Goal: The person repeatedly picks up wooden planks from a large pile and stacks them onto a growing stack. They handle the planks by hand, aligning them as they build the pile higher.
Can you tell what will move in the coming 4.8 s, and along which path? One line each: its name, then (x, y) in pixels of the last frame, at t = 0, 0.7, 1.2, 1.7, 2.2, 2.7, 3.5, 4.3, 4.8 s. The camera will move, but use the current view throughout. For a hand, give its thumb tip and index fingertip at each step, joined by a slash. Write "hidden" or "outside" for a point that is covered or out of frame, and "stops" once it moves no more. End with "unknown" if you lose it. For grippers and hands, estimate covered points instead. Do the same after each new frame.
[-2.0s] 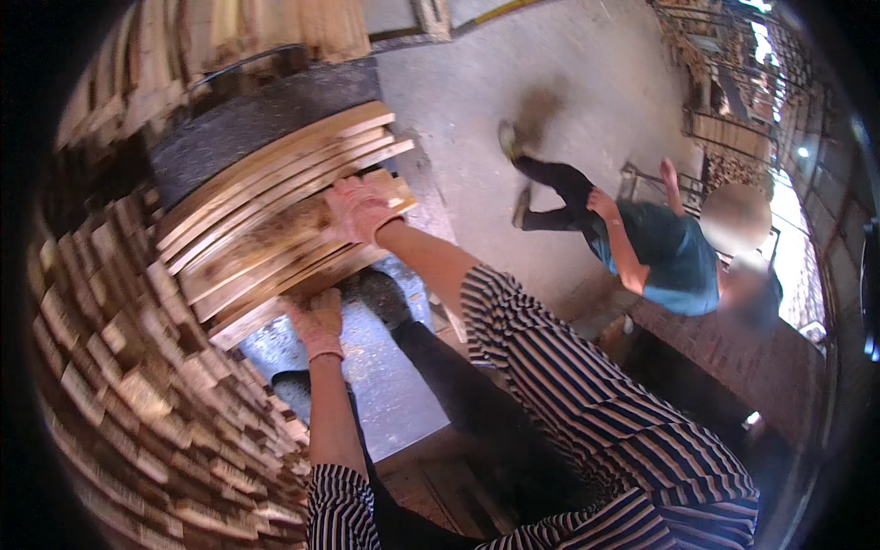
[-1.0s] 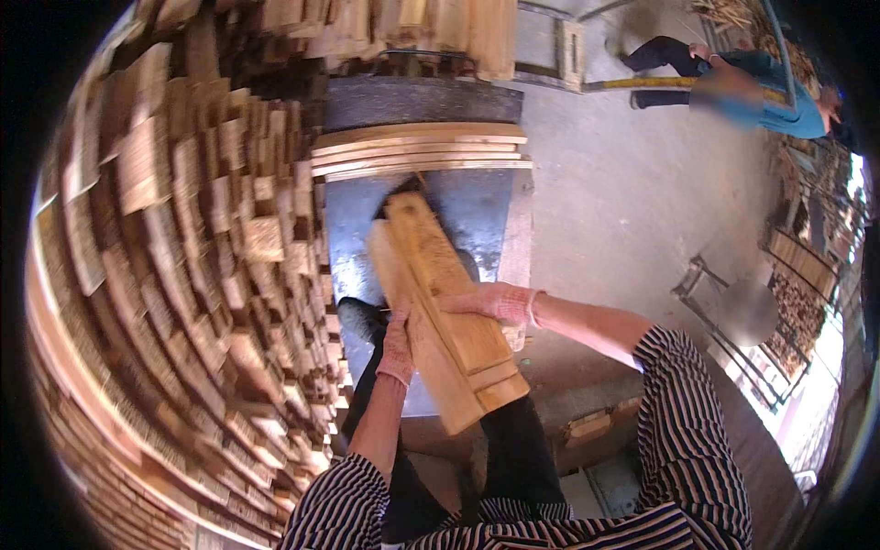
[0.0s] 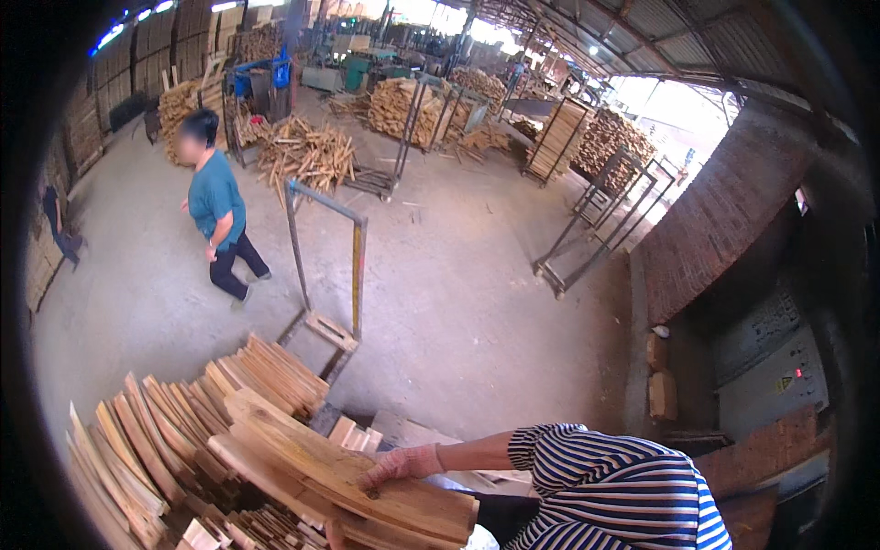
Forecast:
bundle of wooden planks: (344, 474) (278, 542) outside outside outside outside outside hidden outside
left hand: (328, 522)/(330, 497) outside outside outside outside unknown
right hand: (362, 488)/(339, 476) outside/(287, 515) outside outside unknown

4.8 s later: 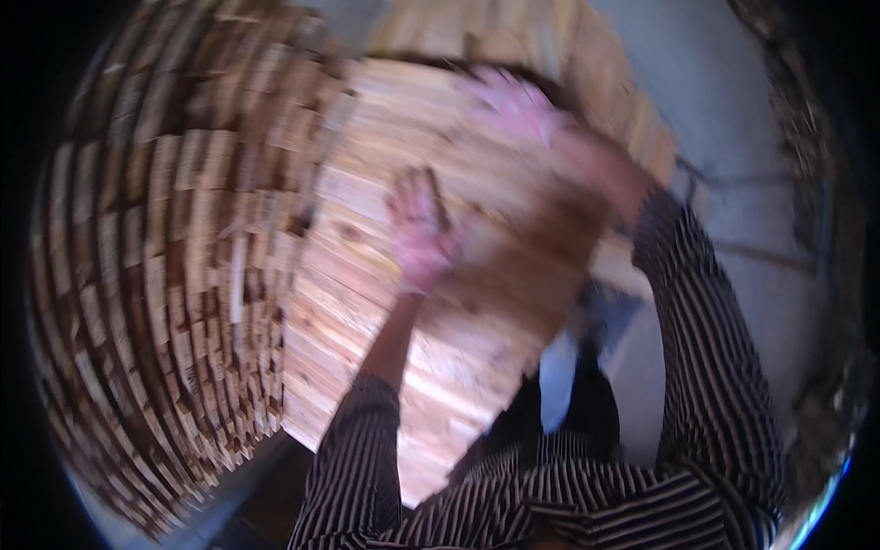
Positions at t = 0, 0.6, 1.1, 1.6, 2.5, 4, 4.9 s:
bundle of wooden planks: (467, 117) (501, 161) (501, 161) hidden hidden hidden hidden
bundle of wooden spacer planks: (619, 268) (619, 268) (619, 268) (599, 252) (589, 268) (633, 404) (616, 358)
left hand: (473, 216)/(424, 173) (438, 213)/(402, 175) (438, 234)/(416, 204) (626, 331)/(611, 305) (577, 274)/(593, 278) (578, 459)/(478, 374) (550, 435)/(426, 405)
right hand: (469, 115)/(456, 82) (543, 312)/(542, 282) (576, 198)/(602, 188) (604, 259)/(613, 236) (607, 277)/(607, 267) (616, 419)/(588, 302) (581, 354)/(550, 306)

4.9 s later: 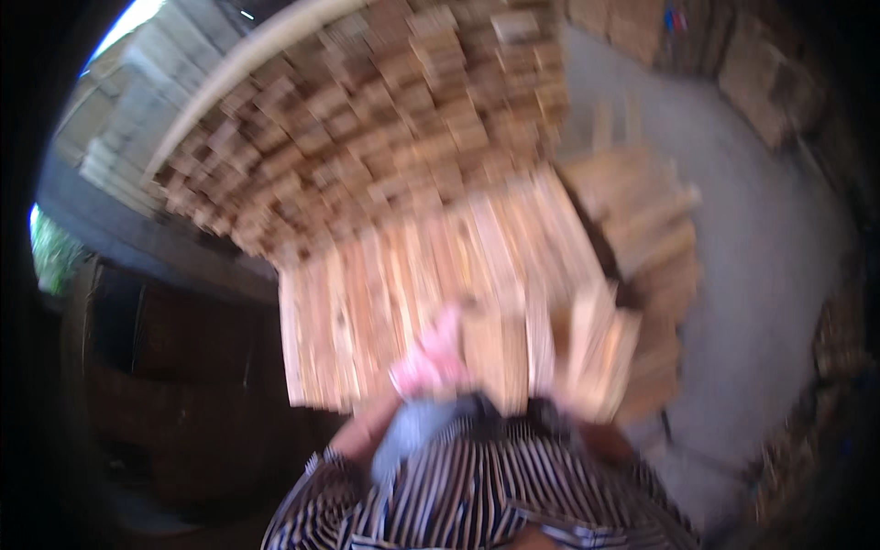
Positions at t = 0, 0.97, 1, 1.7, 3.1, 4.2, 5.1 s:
bundle of wooden spacer planks: (543, 355) (358, 354) (355, 355) (347, 372) (379, 267) hidden hidden
left hand: (490, 363)/(476, 294) (360, 373)/(353, 341) (356, 373)/(349, 342) (357, 384)/(353, 359) (367, 294)/(367, 261) (607, 230)/(603, 225) (592, 220)/(580, 181)
right hand: (524, 363)/(531, 333) (499, 390)/(526, 381) (495, 391)/(531, 379) (537, 343)/(520, 315) (486, 227)/(491, 222) (629, 282)/(643, 283) (618, 232)/(645, 250)

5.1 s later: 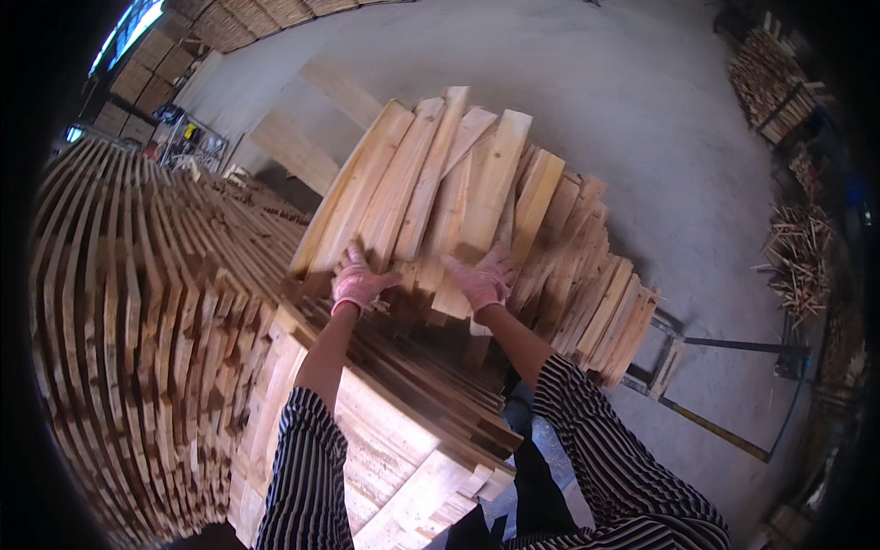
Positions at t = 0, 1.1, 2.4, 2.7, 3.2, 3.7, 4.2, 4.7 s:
bundle of wooden planks: (461, 199) (467, 272) (185, 513) outside (281, 549) outside stops
left hand: (397, 280)/(348, 240) (440, 386)/(423, 352) outside/(215, 506) outside/(242, 537) (282, 524)/(279, 530) (273, 545)/(268, 546) (265, 542)/(258, 537) (269, 545)/(262, 540)
right hand: (444, 262)/(505, 244) (487, 360)/(478, 343) outside/(240, 509) outside/(233, 533) (329, 496)/(313, 458) (295, 541)/(280, 520) (288, 549)/(274, 532) outside/(276, 531)

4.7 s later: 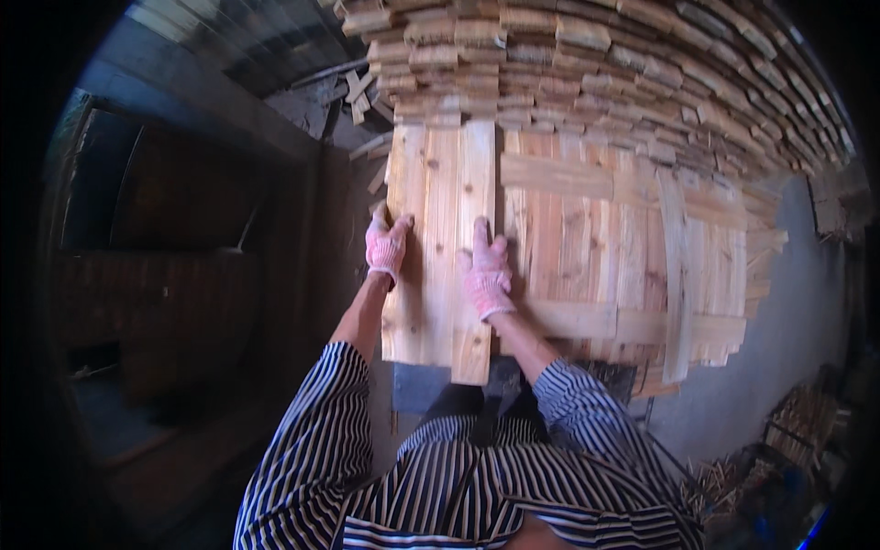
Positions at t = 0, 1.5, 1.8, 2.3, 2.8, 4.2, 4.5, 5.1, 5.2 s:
bundle of wooden planks: (440, 250) (458, 248) (431, 222) stops
bundle of wooden planks: hidden hidden (805, 289) (775, 266) (779, 275) (829, 249) (799, 210) (566, 280) (509, 278)
left hand: (408, 217)/(386, 202) (413, 219)/(373, 197) (698, 230)/(694, 184) (749, 259)/(755, 226) (749, 284)/(748, 261) (817, 287)/(815, 230) (793, 278)/(784, 232) (538, 237)/(545, 240) (486, 226)/(502, 228)
right hand: (459, 255)/(483, 219) (538, 258)/(567, 224) (729, 317)/(746, 303) (743, 275)/(750, 286) (757, 287)/(747, 272) (782, 287)/(792, 256) (766, 246)/(801, 236) (582, 271)/(604, 229) (550, 246)/(586, 218)

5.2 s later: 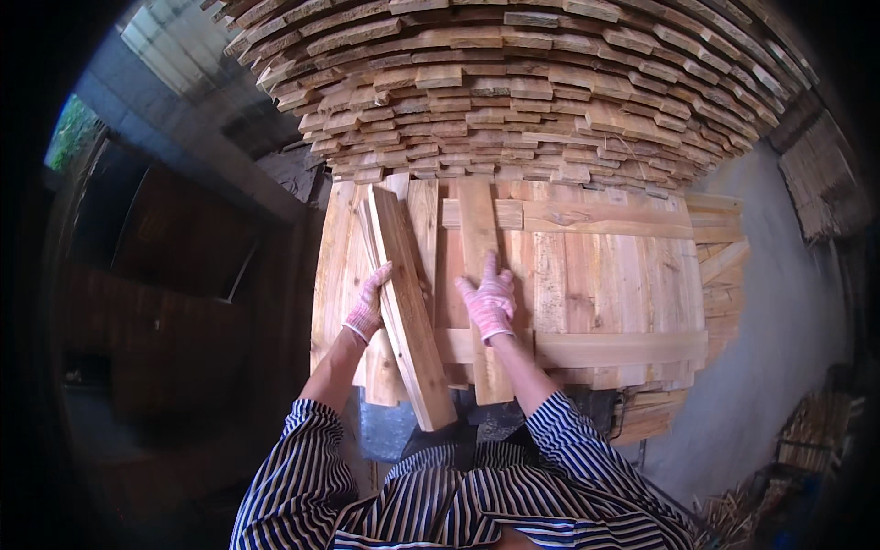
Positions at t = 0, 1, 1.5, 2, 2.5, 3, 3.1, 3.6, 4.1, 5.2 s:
bundle of wooden planks: (408, 305) (435, 285) (474, 282) (473, 288) (480, 283) (530, 261) (530, 261) hidden hidden hidden
bundle of wooden planks: hidden hidden hidden hidden (717, 243) (717, 243) (717, 243) (719, 242) (713, 242) (723, 272)
left hand: (390, 262)/(411, 265) (413, 243)/(438, 255) (335, 250)/(322, 261) (374, 287)/(352, 257) (393, 411)/(402, 351) (519, 334)/(523, 270) (623, 304)/(632, 252) (700, 203)/(693, 177) (687, 228)/(688, 203) (710, 298)/(698, 283)
right hand: (457, 278)/(496, 251) (434, 294)/(465, 266) (513, 267)/(532, 245) (499, 275)/(523, 247) (420, 379)/(417, 353) (498, 366)/(512, 316) (599, 340)/(617, 298) (700, 281)/(708, 294) (686, 266)/(702, 286) (729, 285)/(714, 278)

